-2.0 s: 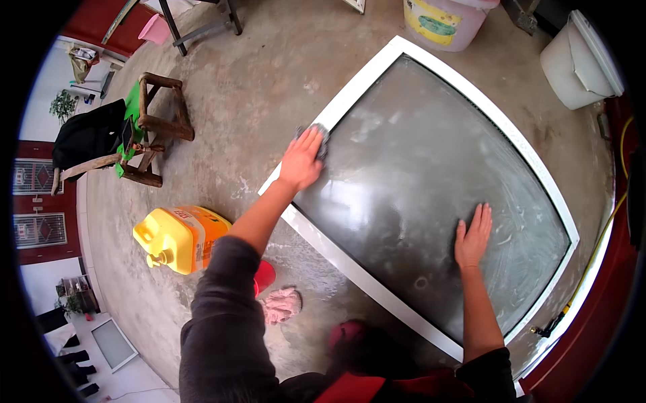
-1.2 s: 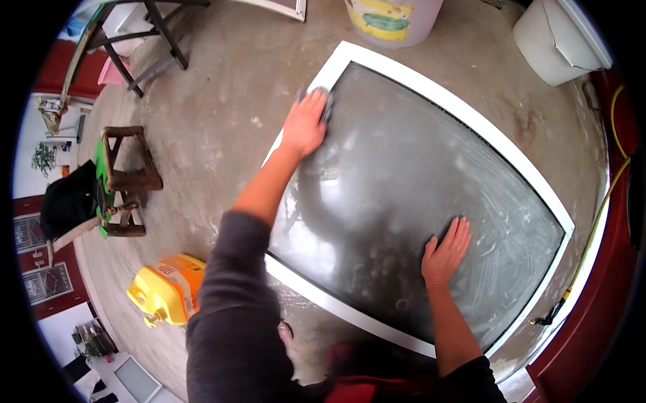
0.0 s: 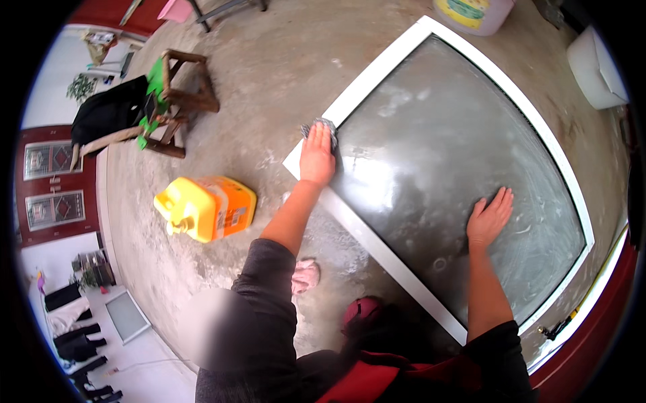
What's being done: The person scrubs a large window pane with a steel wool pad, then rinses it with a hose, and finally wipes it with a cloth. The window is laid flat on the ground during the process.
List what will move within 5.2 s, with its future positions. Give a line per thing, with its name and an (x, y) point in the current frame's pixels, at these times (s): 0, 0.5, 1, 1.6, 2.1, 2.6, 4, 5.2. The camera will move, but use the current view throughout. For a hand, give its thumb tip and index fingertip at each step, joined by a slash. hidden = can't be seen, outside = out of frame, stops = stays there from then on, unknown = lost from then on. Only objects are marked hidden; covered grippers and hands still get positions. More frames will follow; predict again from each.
gray steel wool pad: (321, 132) (319, 178) (307, 172) (303, 156) (371, 232) (401, 260) (408, 232) (446, 209)
left hand: (326, 155)/(326, 127) (320, 198)/(320, 176) (308, 190)/(306, 170) (303, 169)/(305, 150) (368, 248)/(381, 234) (397, 278)/(412, 266) (402, 251)/(411, 229) (436, 215)/(442, 197)
right hand: (485, 199)/(505, 188) (484, 226)/(499, 205) (476, 236)/(492, 216) (476, 237)/(491, 218) unknown

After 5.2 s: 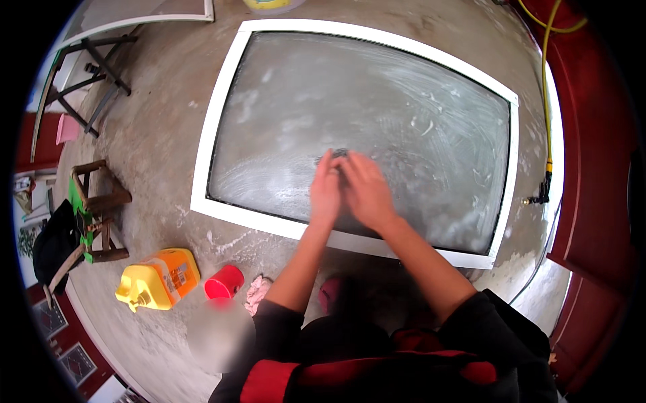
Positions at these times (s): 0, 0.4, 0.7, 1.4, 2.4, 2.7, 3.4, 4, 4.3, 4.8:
gray steel wool pad: (338, 160) (431, 117) (365, 137) (416, 292) (477, 167) (316, 183) (339, 225) (332, 205) (341, 227) (341, 225)
large white-framed window pane: (363, 136) (363, 136) (363, 136) (366, 146) (389, 118) (402, 119) (394, 119) stops
left hand: (332, 171)/(330, 153) (286, 168)/(270, 151) (338, 177)/(332, 148) (204, 179)/(189, 180) (296, 223)/(279, 230) (306, 230)/(295, 236) (285, 208)/(292, 218) (288, 206)/(297, 214) (287, 205)/(295, 214) (278, 201)/(287, 207)
right hand: (347, 189)/(346, 159) (431, 134)/(432, 122) (374, 156)/(374, 135) (429, 285)/(424, 286) (478, 168)/(485, 152) (327, 201)/(317, 182) (331, 232)/(326, 217) (330, 218)/(326, 214) (334, 234)/(333, 232) (333, 231)/(327, 225)

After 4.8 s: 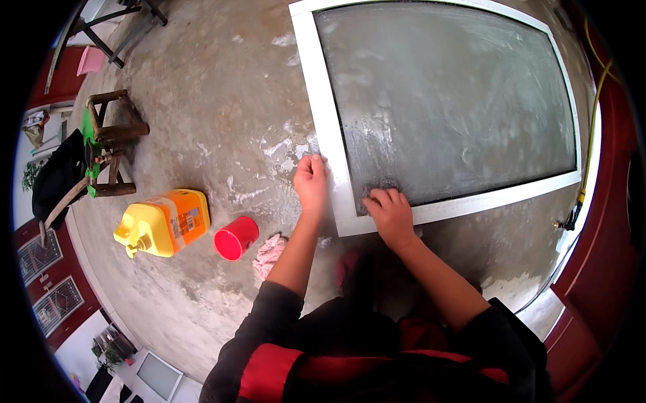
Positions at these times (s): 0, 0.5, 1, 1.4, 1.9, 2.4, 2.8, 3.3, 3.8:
gray steel wool pad: (380, 196) (374, 164) (370, 141) (351, 38) (348, 27) (350, 63) (464, 27) (490, 35) (451, 31)
left hand: (317, 155)/(325, 164) (318, 116)/(303, 102) (321, 117)/(307, 93) (330, 116)/(314, 92) (330, 118)/(314, 92) (324, 122)/(309, 96) stops
right hand: (370, 201)/(365, 193) (366, 174)/(358, 160) (362, 156)/(355, 141) (348, 56)/(339, 41) (340, 44)/(336, 30) (347, 78)/(335, 62) (449, 28)/(451, 21) (483, 34)/(488, 29) (435, 49)/(435, 38)

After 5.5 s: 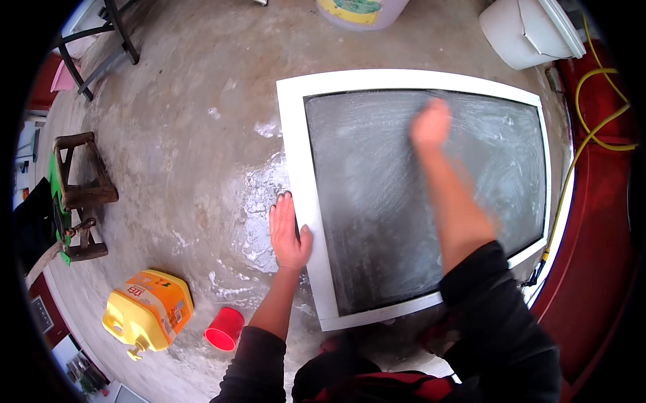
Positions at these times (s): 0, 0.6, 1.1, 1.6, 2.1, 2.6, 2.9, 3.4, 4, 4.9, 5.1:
gray steel wool pad: (433, 106) (335, 106) (341, 107) (339, 117) (304, 100) (305, 154) (304, 83) (328, 87) (351, 107) (413, 99) (335, 117)
right hand: (411, 111)/(413, 101) (332, 135)/(323, 116) (334, 140)/(327, 116) (334, 148)/(326, 126) (301, 127)/(292, 111) (313, 159)/(298, 147) (307, 96)/(300, 84) (324, 103)/(322, 90) (358, 122)/(357, 107) (400, 104)/(404, 100) (326, 140)/(319, 125)

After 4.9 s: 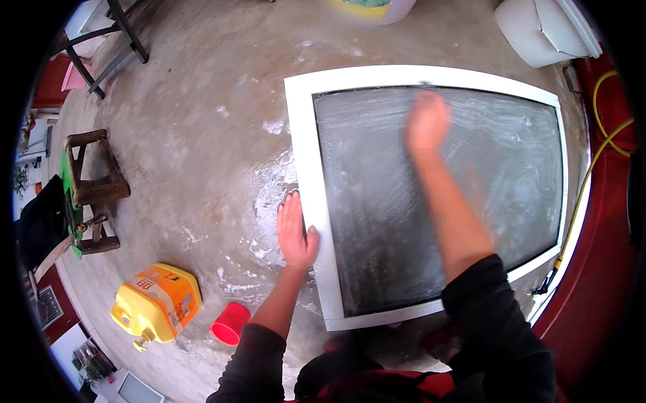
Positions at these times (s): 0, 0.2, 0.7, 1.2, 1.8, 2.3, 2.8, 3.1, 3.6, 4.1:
gray steel wool pad: (427, 97) (345, 115) (347, 159) (354, 190) (362, 273) (419, 268) (435, 236) (441, 182) (446, 192) (448, 186)
left hand: (312, 228)/(299, 197) (316, 225)/(303, 195) (312, 219)/(303, 193) (307, 216)/(302, 190) (325, 239)/(313, 216) (379, 213)/(367, 183) (388, 211)/(394, 180) (393, 219)/(391, 187) (423, 225)/(426, 194) (410, 204)/(416, 173)
right hand: (413, 102)/(417, 97) (337, 138)/(329, 123) (341, 192)/(335, 174) (347, 221)/(341, 204) (363, 287)/(353, 272) (414, 279)/(413, 263) (435, 244)/(432, 227) (434, 210)/(436, 190) (437, 216)/(442, 194) (440, 208)/(443, 190)

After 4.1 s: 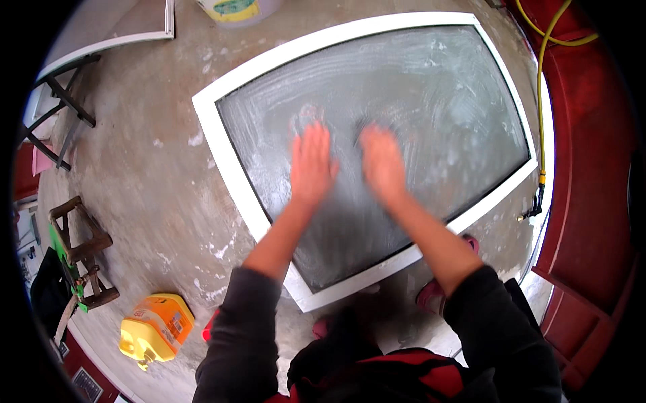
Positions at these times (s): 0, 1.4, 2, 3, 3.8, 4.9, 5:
gray steel wool pad: (374, 134) (269, 99) (301, 112) (409, 36) (384, 32) (486, 40) (474, 32)
left hand: (341, 164)/(333, 132) (332, 192)/(316, 159) (315, 194)/(300, 162) (393, 137)/(367, 119) (388, 140)/(362, 121) unknown
right hand: (375, 158)/(372, 140) (281, 102)/(279, 86) (316, 110)/(306, 96) (395, 48)/(399, 40) (380, 47)/(375, 40) (479, 47)/(478, 44) (465, 41)/(464, 36)

